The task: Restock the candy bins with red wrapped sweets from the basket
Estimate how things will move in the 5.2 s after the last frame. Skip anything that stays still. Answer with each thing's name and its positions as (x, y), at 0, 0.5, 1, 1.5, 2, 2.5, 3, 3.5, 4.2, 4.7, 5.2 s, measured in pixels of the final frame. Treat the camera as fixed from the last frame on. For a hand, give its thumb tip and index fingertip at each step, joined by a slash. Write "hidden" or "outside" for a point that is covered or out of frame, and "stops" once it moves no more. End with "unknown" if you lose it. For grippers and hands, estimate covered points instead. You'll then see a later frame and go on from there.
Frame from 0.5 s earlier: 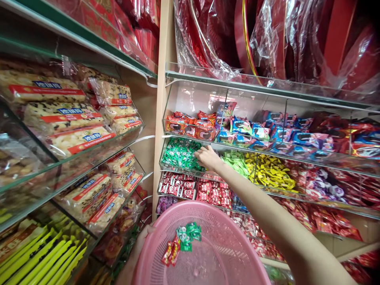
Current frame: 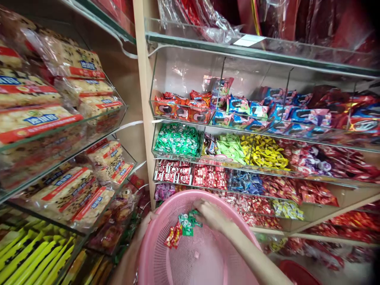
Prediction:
pink plastic basket: (198, 244) (205, 250) (214, 256) (214, 256) (196, 251) (196, 255) (198, 258) (198, 258) (197, 255) (196, 253) (196, 246)
bunch of green wrapped candies: (189, 222) (190, 230) (206, 229) (206, 230) (193, 227) (191, 228) (202, 223) (200, 224) (188, 229) (187, 227) (194, 225)
bunch of red wrapped candies: (174, 235) (181, 235) (189, 235) (190, 239) (175, 234) (175, 237) (176, 240) (172, 247) (171, 244) stops
right hand: (196, 212)/(193, 212) (200, 240)/(195, 236) (216, 240)/(216, 240) (216, 230)/(214, 228) (196, 224)/(193, 218) (194, 227)/(192, 215) (186, 234)/(181, 230) (178, 233)/(177, 234) (188, 240)/(186, 225) (190, 239)/(188, 221) (203, 197)/(205, 201)

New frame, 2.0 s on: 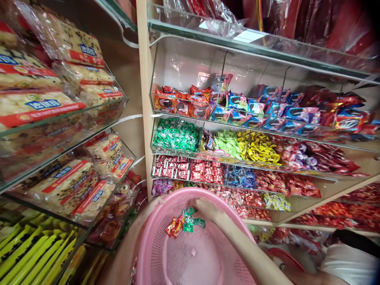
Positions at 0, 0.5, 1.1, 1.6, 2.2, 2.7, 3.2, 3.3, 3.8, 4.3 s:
pink plastic basket: (195, 241) (195, 245) (196, 248) (197, 247) (196, 245) (195, 244) (195, 237) (195, 235) (187, 232) (188, 223)
bunch of green wrapped candies: (191, 219) (189, 220) (200, 216) (198, 217) (186, 222) (186, 220) (192, 217) (193, 216) (190, 213) (185, 210)
bunch of red wrapped candies: (175, 226) (174, 229) (175, 233) (171, 239) (170, 236) (169, 237) (169, 236) (170, 234) (166, 227) (162, 227)
left hand: (165, 203)/(173, 194) (165, 205)/(174, 198) (166, 207)/(174, 197) (166, 206)/(174, 198) (164, 205)/(171, 198) (164, 206)/(171, 198) (162, 201)/(169, 204) (165, 202)/(170, 201) (183, 188)/(177, 195) (178, 186)/(169, 192)
right hand: (194, 217)/(191, 212) (192, 219)/(190, 208) (185, 226)/(180, 223) (177, 226)/(176, 226) (187, 232)/(185, 218) (189, 231)/(186, 214) (201, 191)/(202, 195) (201, 191)/(203, 196) (199, 189)/(200, 193) (189, 159)/(184, 158)

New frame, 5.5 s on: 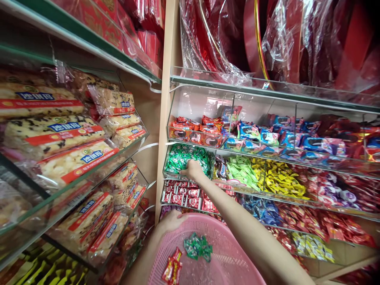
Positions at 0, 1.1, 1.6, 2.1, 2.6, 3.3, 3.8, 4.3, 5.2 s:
pink plastic basket: (202, 256) (202, 256) (201, 256) (200, 256) (201, 258) (205, 266) (201, 279) outside outside
bunch of green wrapped candies: (198, 247) (196, 246) (196, 245) (197, 245) (198, 247) (198, 246) (196, 251) (199, 256) (200, 265)
bunch of red wrapped candies: (173, 268) (171, 266) (171, 266) (171, 267) (172, 268) (173, 267) (172, 272) (173, 276) (175, 283)
right hand: (181, 173)/(186, 169) (188, 172)/(188, 172) (191, 170)/(190, 162) (182, 170)/(185, 168) (187, 172)/(185, 169) (199, 167)/(201, 169) (208, 247)/(203, 243) outside/(193, 275) outside/(206, 283)

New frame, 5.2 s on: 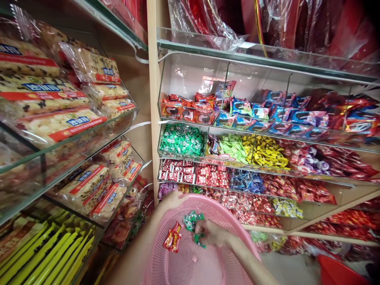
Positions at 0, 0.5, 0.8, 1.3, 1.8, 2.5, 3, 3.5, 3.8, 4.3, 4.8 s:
bunch of green wrapped candies: (194, 224) (192, 224) (191, 225) (191, 223) (190, 224) (188, 222) (188, 222) (187, 222) (186, 222) (185, 222) (189, 222)
right hand: (205, 243)/(198, 236) (201, 238)/(195, 234) (202, 235)/(197, 230) (197, 238)/(196, 233) (199, 234)/(197, 230) (192, 222)/(191, 215) (194, 215)/(191, 211) (193, 218)/(190, 212) (192, 220)/(189, 214) (188, 219)/(187, 213) (194, 209)/(193, 208)

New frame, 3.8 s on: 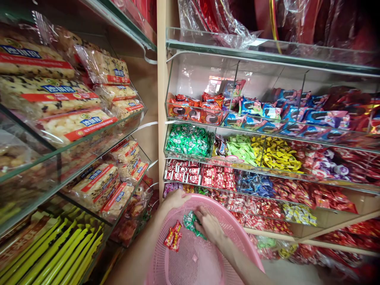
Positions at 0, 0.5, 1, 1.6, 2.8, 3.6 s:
right hand: (197, 221)/(194, 215) (193, 220)/(192, 214) (200, 211)/(199, 209) (197, 219)/(195, 217) (197, 216)/(195, 215) (191, 224)/(192, 218)

